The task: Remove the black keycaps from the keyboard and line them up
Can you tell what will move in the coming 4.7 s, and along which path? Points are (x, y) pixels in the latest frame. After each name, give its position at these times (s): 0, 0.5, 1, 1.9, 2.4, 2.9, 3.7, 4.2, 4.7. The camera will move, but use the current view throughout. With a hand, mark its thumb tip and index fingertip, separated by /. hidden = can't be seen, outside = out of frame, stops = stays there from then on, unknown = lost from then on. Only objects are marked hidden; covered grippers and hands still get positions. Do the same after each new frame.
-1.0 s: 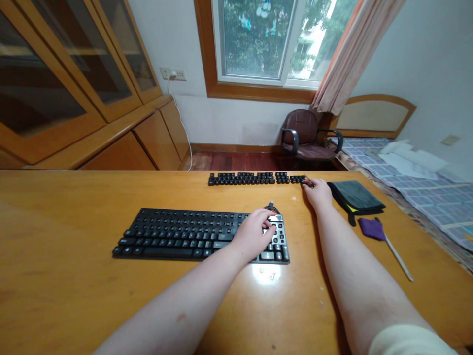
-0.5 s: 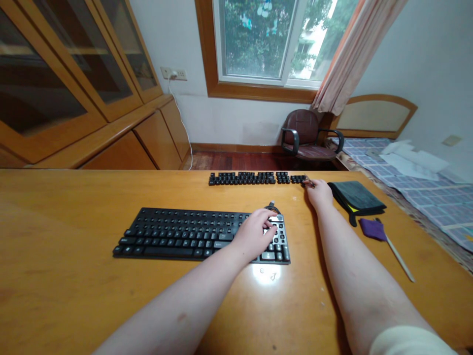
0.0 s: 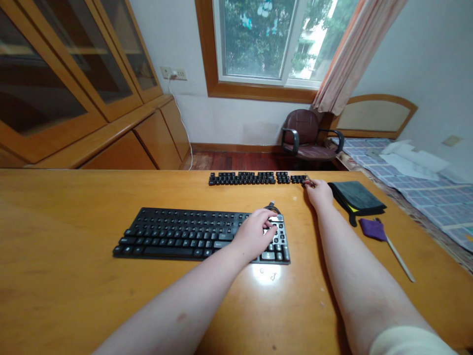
thin metal tweezers: (310, 181) (310, 181) (315, 179) (311, 180) (312, 180) (303, 191) (282, 220) (302, 216) (290, 215)
left hand: (274, 228)/(278, 217) (273, 229)/(279, 218) (274, 229)/(278, 217) (273, 229)/(279, 217) (274, 229)/(279, 218) (275, 231)/(281, 219) (268, 227)/(276, 230) (277, 241)/(284, 229) (264, 223)/(274, 222)

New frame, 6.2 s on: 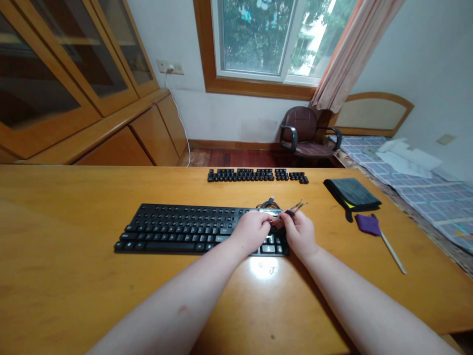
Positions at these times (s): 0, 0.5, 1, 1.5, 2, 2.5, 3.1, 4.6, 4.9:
thin metal tweezers: (293, 209) (296, 210) (298, 211) (301, 207) (297, 205) (300, 208) (300, 209) (274, 214) (278, 210)
left hand: (270, 223)/(279, 224) (276, 227)/(280, 221) (278, 228)/(277, 221) (274, 218)/(280, 219) (276, 224)/(279, 218) (274, 222)/(280, 214) (271, 222)/(277, 215) (270, 219)/(271, 199) (270, 216)/(271, 205)
right hand: (283, 213)/(280, 219) (285, 214)/(281, 216) (288, 215)/(282, 216) (292, 210)/(286, 211) (293, 206)/(289, 208) (292, 209)/(287, 211) (291, 211)/(286, 212) (275, 221)/(271, 213) (277, 217)/(277, 212)

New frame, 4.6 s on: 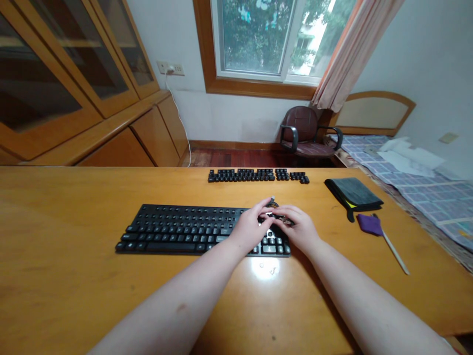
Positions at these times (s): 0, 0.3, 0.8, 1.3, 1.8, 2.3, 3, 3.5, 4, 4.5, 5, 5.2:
thin metal tweezers: (275, 214) (278, 210) (282, 210) (296, 204) (299, 192) (300, 187) (300, 187) (298, 187) (299, 186) (299, 184) stops
black keycap: (279, 218) (279, 214) (281, 213) (301, 204) (303, 196) (299, 187) (298, 186) (301, 189) (298, 186) stops
left hand: (271, 219)/(271, 199) (270, 216)/(272, 205) (272, 217)/(276, 212) (272, 217)/(277, 213) stops
right hand: (276, 221)/(272, 213) (277, 217)/(278, 212) (279, 215)/(281, 211) (293, 206)/(299, 204) (298, 196)/(301, 195) (293, 189)/(300, 188) (297, 189)/(299, 184) (295, 189)/(299, 192) (298, 188)/(297, 184) stops

